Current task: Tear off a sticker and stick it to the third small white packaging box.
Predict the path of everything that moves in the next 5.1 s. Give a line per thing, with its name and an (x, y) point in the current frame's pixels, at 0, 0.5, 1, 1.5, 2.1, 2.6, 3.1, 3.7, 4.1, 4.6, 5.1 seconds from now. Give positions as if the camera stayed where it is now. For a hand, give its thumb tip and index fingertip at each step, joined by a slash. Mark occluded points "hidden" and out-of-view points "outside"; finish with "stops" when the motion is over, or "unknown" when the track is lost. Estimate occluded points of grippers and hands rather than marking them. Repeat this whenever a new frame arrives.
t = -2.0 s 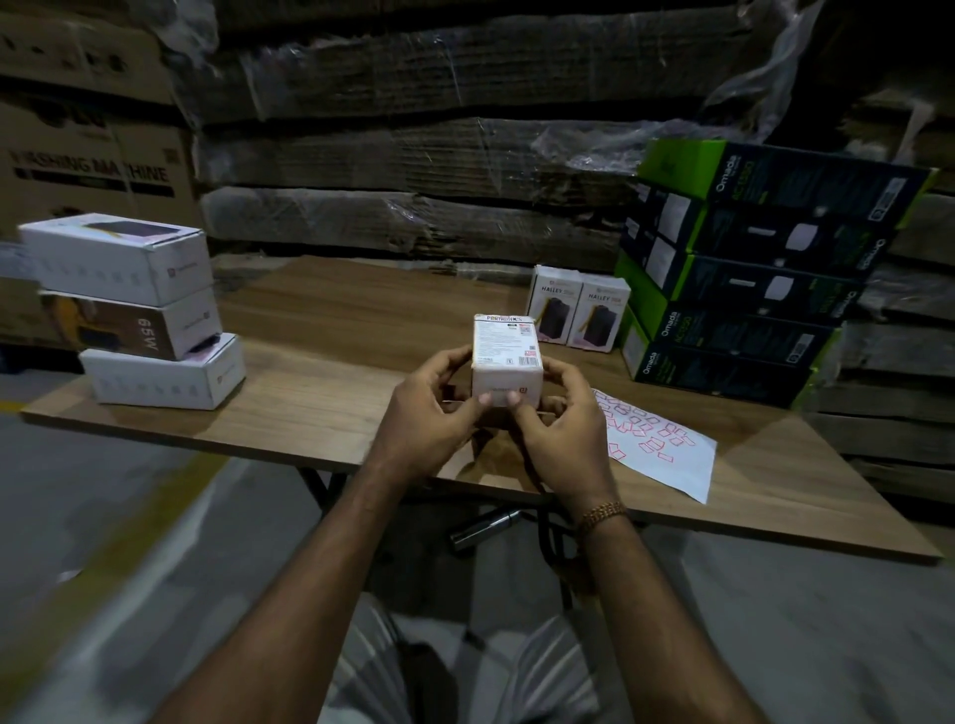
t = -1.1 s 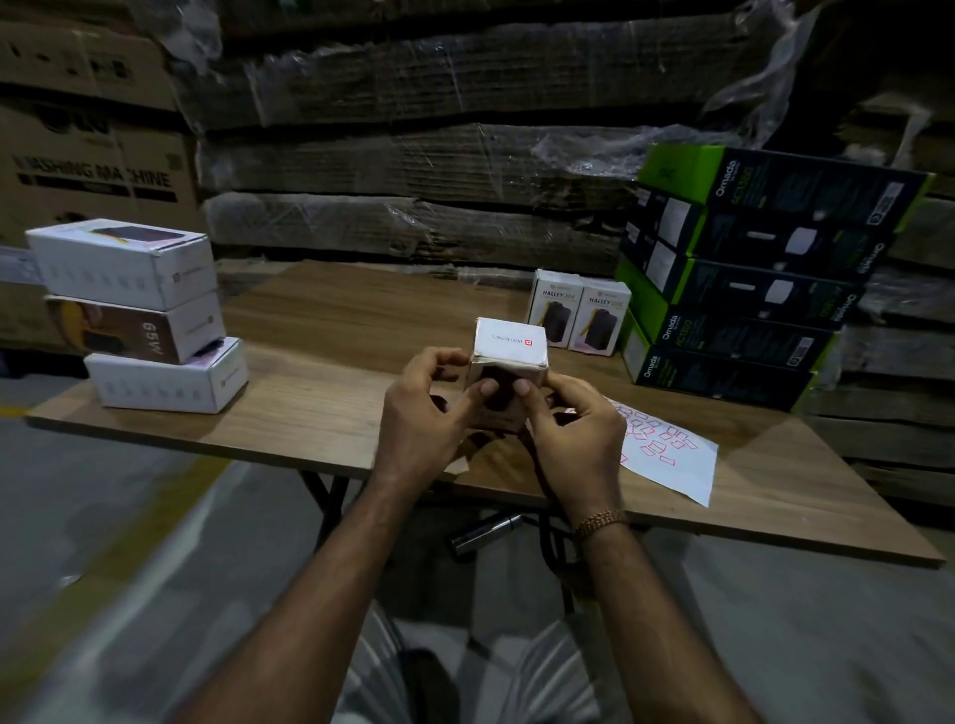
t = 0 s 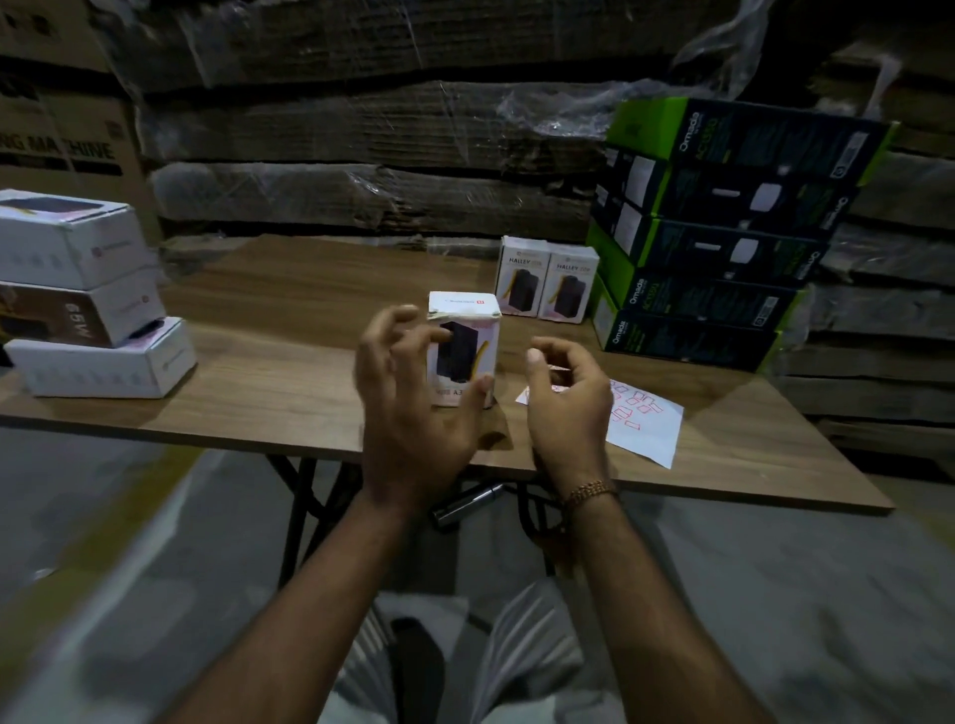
white sheet of red-bordered stickers: (633, 418) (621, 412) (605, 405) (605, 410) (595, 420) (597, 418) (599, 418) (576, 422) stops
small red-bordered sticker: hidden hidden hidden hidden hidden (630, 410) (638, 408) (639, 404) (598, 378) (495, 299) (468, 312)
left hand: (487, 375)/(438, 335) (568, 411)/(605, 375) (602, 416)/(606, 398) (595, 409)/(596, 388) (600, 421)/(610, 399) (600, 428)/(609, 400) (601, 427)/(610, 399) (577, 391)/(600, 362) (477, 319)/(456, 273) (496, 347)/(424, 262) (486, 356)/(432, 276)
right hand: (540, 353)/(536, 343) (682, 399)/(667, 387) (652, 416)/(637, 402) (650, 420)/(631, 401) (638, 414)/(631, 409) (641, 401)/(637, 407) (652, 401)/(642, 405) (645, 402)/(647, 405) (608, 386)/(604, 382) (503, 298)/(497, 288) (476, 304)/(468, 305)

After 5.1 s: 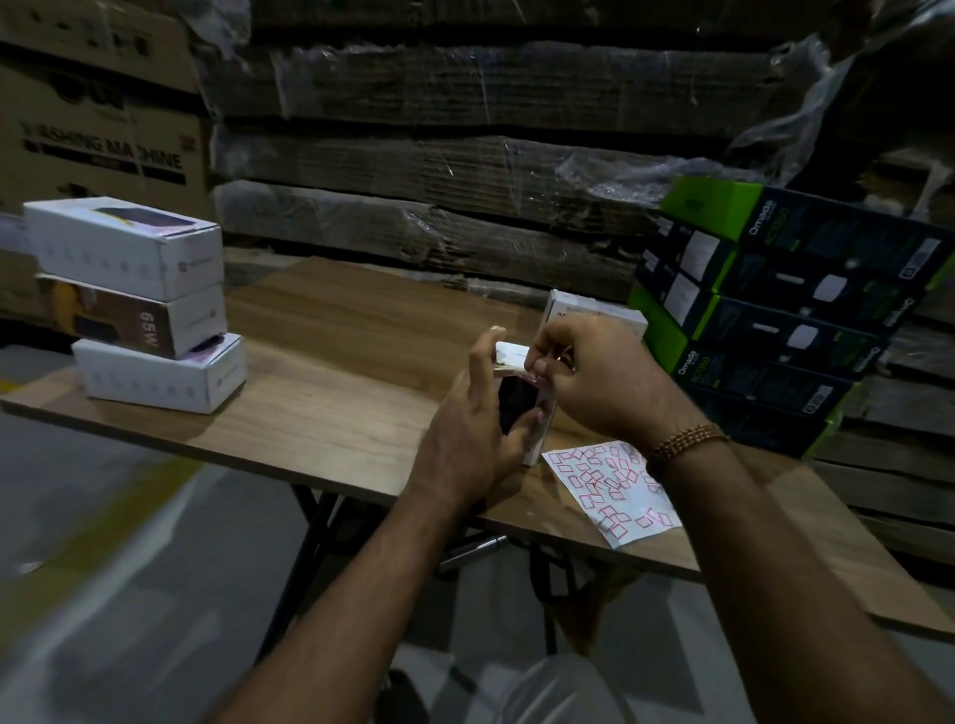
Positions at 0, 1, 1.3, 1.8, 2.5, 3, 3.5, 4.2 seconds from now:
left hand: (538, 413)/(497, 327) (542, 412)/(494, 324) (526, 374)/(503, 326) (525, 373)/(503, 329) (527, 371)/(514, 336) (525, 375)/(512, 337) (513, 371)/(512, 336) (511, 373)/(513, 337)
right hand: (538, 361)/(530, 361) (536, 360)/(523, 354) (532, 359)/(525, 355) (530, 359)/(525, 353) (534, 353)/(535, 349) (544, 379)/(531, 366) (532, 368)/(532, 357) (532, 371)/(533, 362)

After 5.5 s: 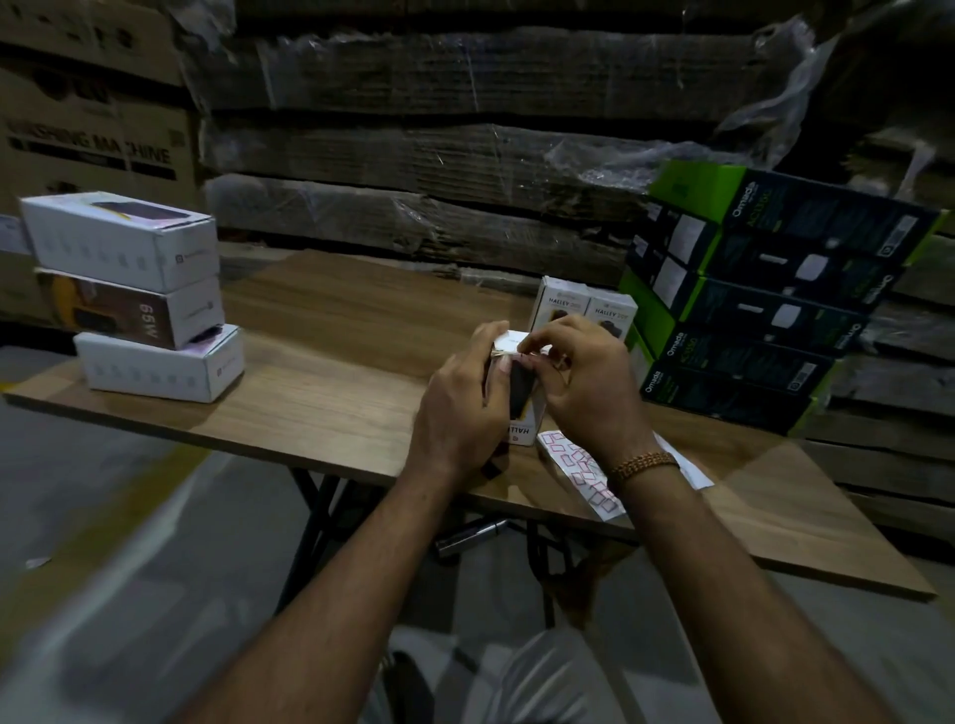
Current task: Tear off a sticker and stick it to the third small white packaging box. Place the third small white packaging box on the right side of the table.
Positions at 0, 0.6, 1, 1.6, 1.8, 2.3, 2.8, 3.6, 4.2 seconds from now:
small white Halley 20K box: (516, 388) (540, 378) (527, 376) (569, 363) (613, 356) (595, 329) (569, 336) (559, 329) (561, 331)
left hand: (503, 356)/(503, 320) (538, 409)/(482, 321) (527, 394)/(457, 289) (540, 408)/(476, 321) (527, 411)/(494, 346) (528, 382)/(509, 342) (541, 373)/(519, 331) (544, 356)/(525, 341) (548, 362)/(524, 333)
right hand: (528, 353)/(529, 348) (577, 373)/(592, 324) (553, 403)/(568, 319) (569, 379)/(604, 331) (609, 369)/(645, 340) (586, 338)/(614, 322) (560, 350)/(588, 327) (583, 362)/(583, 335) (582, 362)/(586, 334)

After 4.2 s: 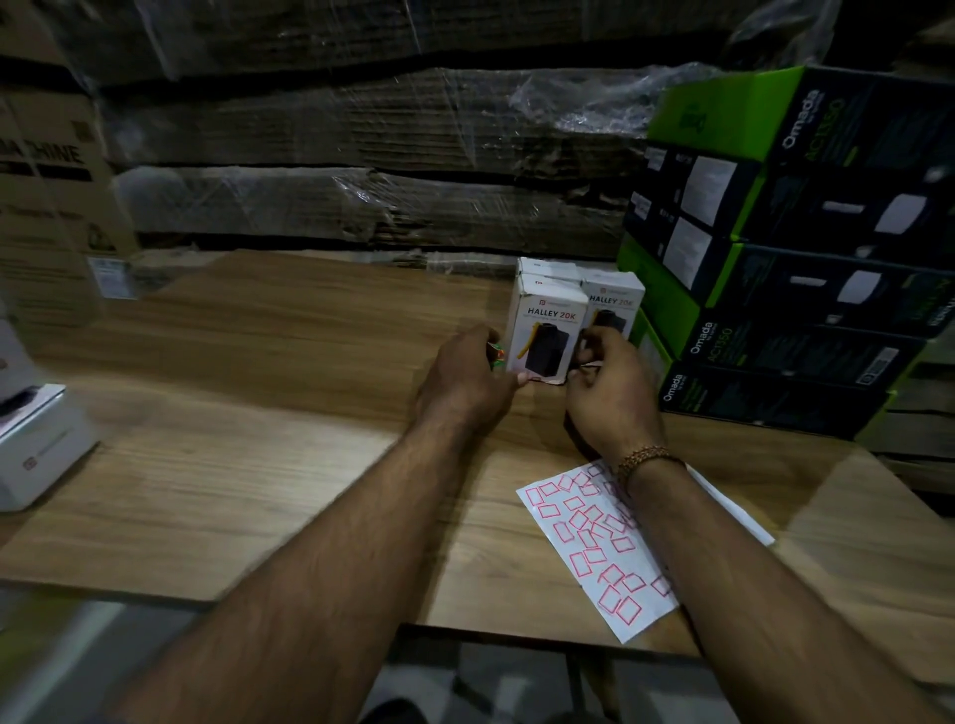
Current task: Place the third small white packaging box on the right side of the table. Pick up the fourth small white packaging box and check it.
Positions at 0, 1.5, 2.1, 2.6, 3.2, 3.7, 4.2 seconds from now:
small white Halley 20K box: outside outside (2, 280) (99, 240) (406, 353) (429, 383) (418, 394)
left hand: (533, 374)/(500, 337) (227, 479)/(225, 430) outside outside (284, 409)/(224, 301) (338, 473)/(276, 353) (293, 354)/(332, 325)
right hand: (577, 369)/(579, 332) (189, 319)/(194, 306) outside outside/(3, 218) (306, 486)/(387, 352) (388, 491)/(444, 389) (408, 392)/(402, 409)

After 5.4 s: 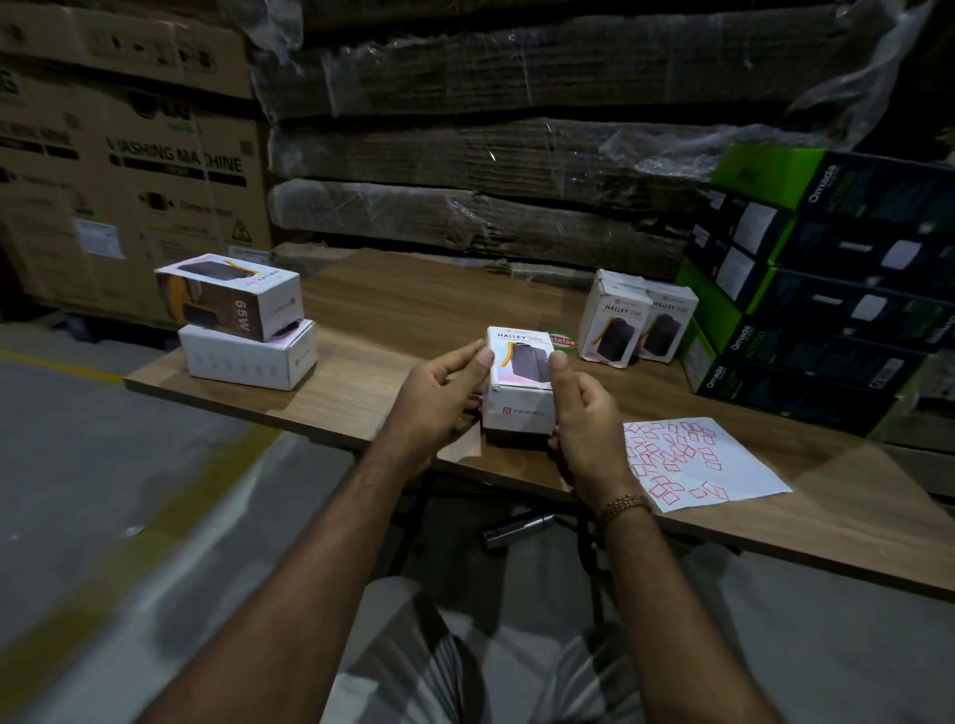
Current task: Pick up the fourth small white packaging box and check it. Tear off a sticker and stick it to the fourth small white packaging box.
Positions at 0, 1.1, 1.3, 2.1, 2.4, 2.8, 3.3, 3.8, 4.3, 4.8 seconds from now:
white sheet of red-bordered stickers: (694, 463) (694, 463) (694, 463) (694, 463) (694, 463) (694, 463) (694, 463) (694, 463) (690, 458) (685, 444)
left hand: (489, 352)/(494, 341) (502, 409)/(485, 344) (495, 407)/(482, 342) (480, 369)/(498, 363) (522, 370)/(497, 355) (519, 378)/(506, 362) (513, 383)/(458, 317) (644, 435)/(672, 412) (651, 455)/(680, 444) (661, 452)/(674, 430)
right hand: (559, 348)/(538, 380) (524, 412)/(544, 357) (509, 411)/(541, 363) (514, 417)/(542, 400) (508, 414)/(554, 361) (510, 410)/(550, 364) (507, 410)/(563, 354) (689, 426)/(688, 408) (738, 466)/(726, 455) (688, 482)/(681, 467)

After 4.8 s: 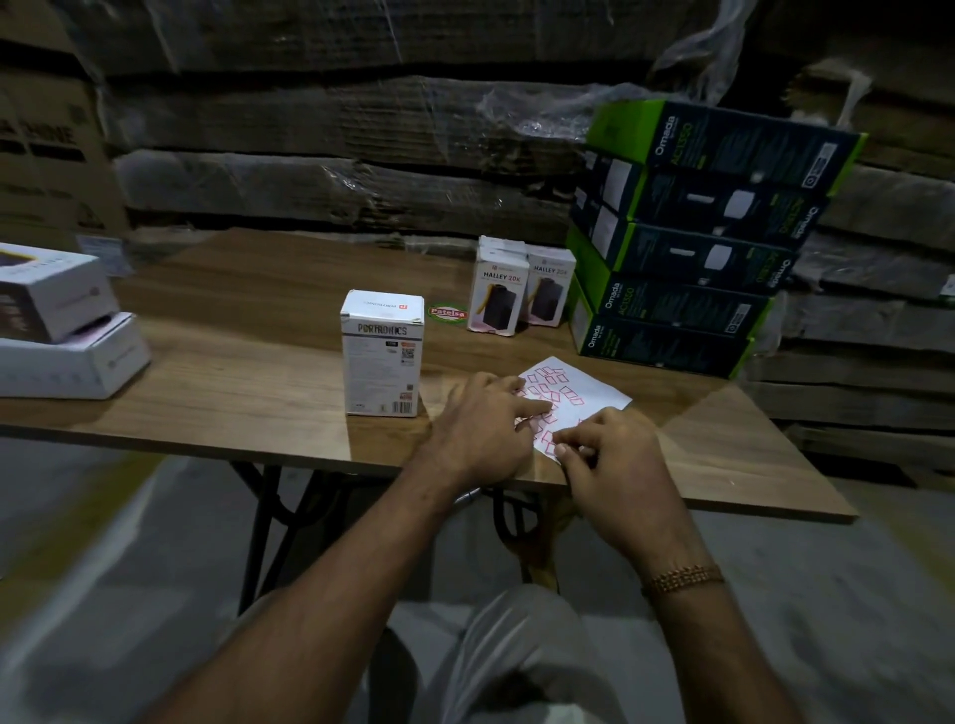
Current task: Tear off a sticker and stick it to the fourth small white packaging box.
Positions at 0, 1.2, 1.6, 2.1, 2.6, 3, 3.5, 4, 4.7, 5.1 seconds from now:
white sheet of red-bordered stickers: (561, 406) (558, 403) (559, 403) (558, 403) (560, 402) (560, 406) (562, 407) (533, 412) stops
small red-bordered sticker: hidden hidden hidden hidden hidden (564, 441) (578, 434) (526, 375) (389, 316) (379, 317)
left hand: (538, 417)/(552, 393) (537, 418)/(553, 395) (537, 422)/(552, 400) (537, 423)/(552, 396) (539, 425)/(549, 402) (537, 424)/(551, 398) (532, 401)/(543, 370) (370, 312)/(349, 260) (374, 342)/(357, 285) (375, 341)/(357, 286)
right hand: (561, 444)/(555, 429) (558, 430)/(560, 434) (558, 432)/(562, 430) (559, 431)/(562, 432) (563, 435)/(562, 435) (575, 430)/(569, 439) (591, 423)/(582, 435) (526, 372)/(528, 381) (390, 303)/(394, 306) (380, 300)/(383, 303)

